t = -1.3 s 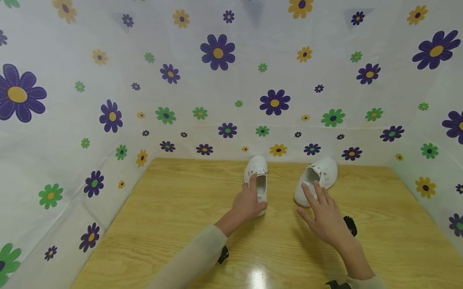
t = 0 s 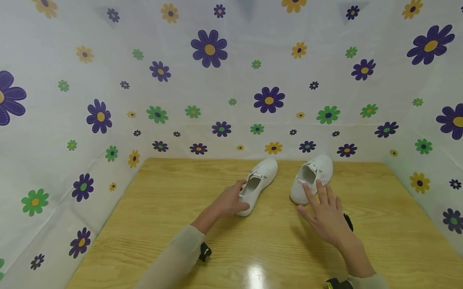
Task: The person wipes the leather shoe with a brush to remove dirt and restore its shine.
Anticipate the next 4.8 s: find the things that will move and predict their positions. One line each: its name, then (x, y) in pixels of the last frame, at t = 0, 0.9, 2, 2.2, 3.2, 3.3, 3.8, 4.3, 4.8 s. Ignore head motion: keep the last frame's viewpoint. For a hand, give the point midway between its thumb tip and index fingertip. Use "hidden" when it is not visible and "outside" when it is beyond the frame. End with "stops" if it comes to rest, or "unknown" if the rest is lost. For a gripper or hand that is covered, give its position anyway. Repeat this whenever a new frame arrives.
white lace-up shoe: (258, 183) (255, 190) (247, 202) (247, 208) (254, 220) (257, 221) (263, 222) stops
left hand: (239, 189) (233, 196) (216, 207) (211, 210) (213, 214) (216, 213) (230, 213) (237, 214) (236, 211)

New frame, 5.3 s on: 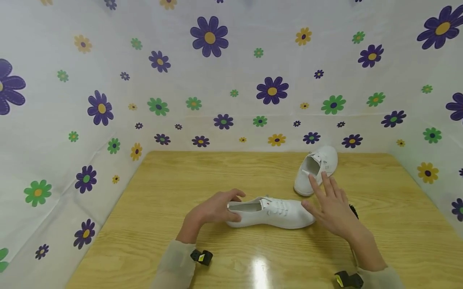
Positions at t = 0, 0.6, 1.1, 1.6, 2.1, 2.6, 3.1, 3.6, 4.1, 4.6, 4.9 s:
pale green shoe brush: (354, 214) (354, 214) (354, 214) (354, 214) (354, 214) (354, 214) (354, 214) (354, 214) (354, 214) (356, 234) (356, 235)

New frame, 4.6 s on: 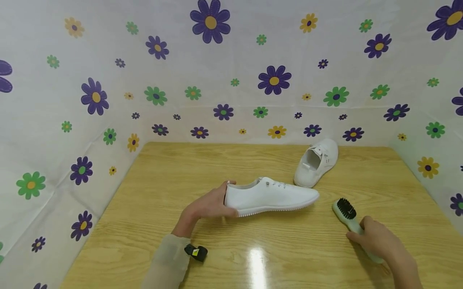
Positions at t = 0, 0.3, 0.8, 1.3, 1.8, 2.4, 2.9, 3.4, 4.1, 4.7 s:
pale green shoe brush: (355, 227) (355, 229) (355, 219) (351, 205) (336, 190) (321, 181) (316, 177) (309, 174) (281, 179) (250, 200)
right hand: (338, 225) (337, 225) (335, 214) (327, 200) (309, 189) (296, 175) (296, 170) (296, 160) (273, 171) (241, 198)

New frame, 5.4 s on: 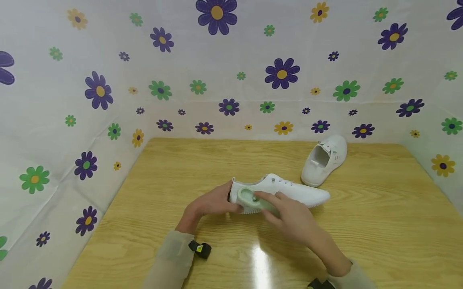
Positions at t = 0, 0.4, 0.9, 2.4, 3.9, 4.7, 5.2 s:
pale green shoe brush: (260, 204) (260, 202) (264, 200) (262, 198) (274, 195) (277, 197) (277, 201)
right hand: (249, 199) (250, 197) (254, 195) (256, 194) (262, 193) (264, 194) (266, 195)

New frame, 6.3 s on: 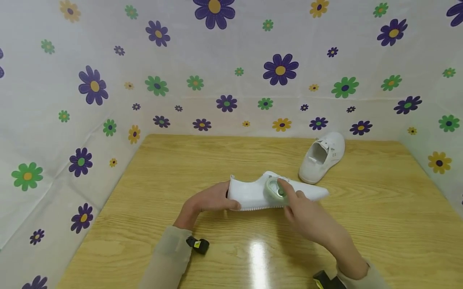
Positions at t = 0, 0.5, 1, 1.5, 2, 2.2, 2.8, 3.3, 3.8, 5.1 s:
pale green shoe brush: (281, 196) (282, 197) (285, 198) (291, 200) (289, 199) (307, 191) (315, 188) (322, 191) (327, 192) (321, 186)
right hand: (270, 191) (270, 192) (272, 192) (276, 192) (275, 192) (288, 187) (296, 184) (302, 185) (308, 187) (305, 182)

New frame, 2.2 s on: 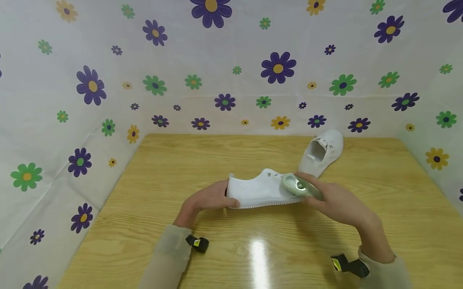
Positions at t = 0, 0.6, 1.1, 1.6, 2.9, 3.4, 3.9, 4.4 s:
white lace-up shoe: (275, 189) (274, 190) (274, 190) (274, 190) (274, 192) (275, 193) (278, 200) (272, 195)
pale green shoe brush: (305, 189) (314, 185) (321, 188) (325, 190) (320, 183) (317, 186) (319, 192) (313, 191)
right hand: (286, 184) (294, 182) (300, 183) (306, 184) (303, 179) (302, 182) (301, 187) (297, 186)

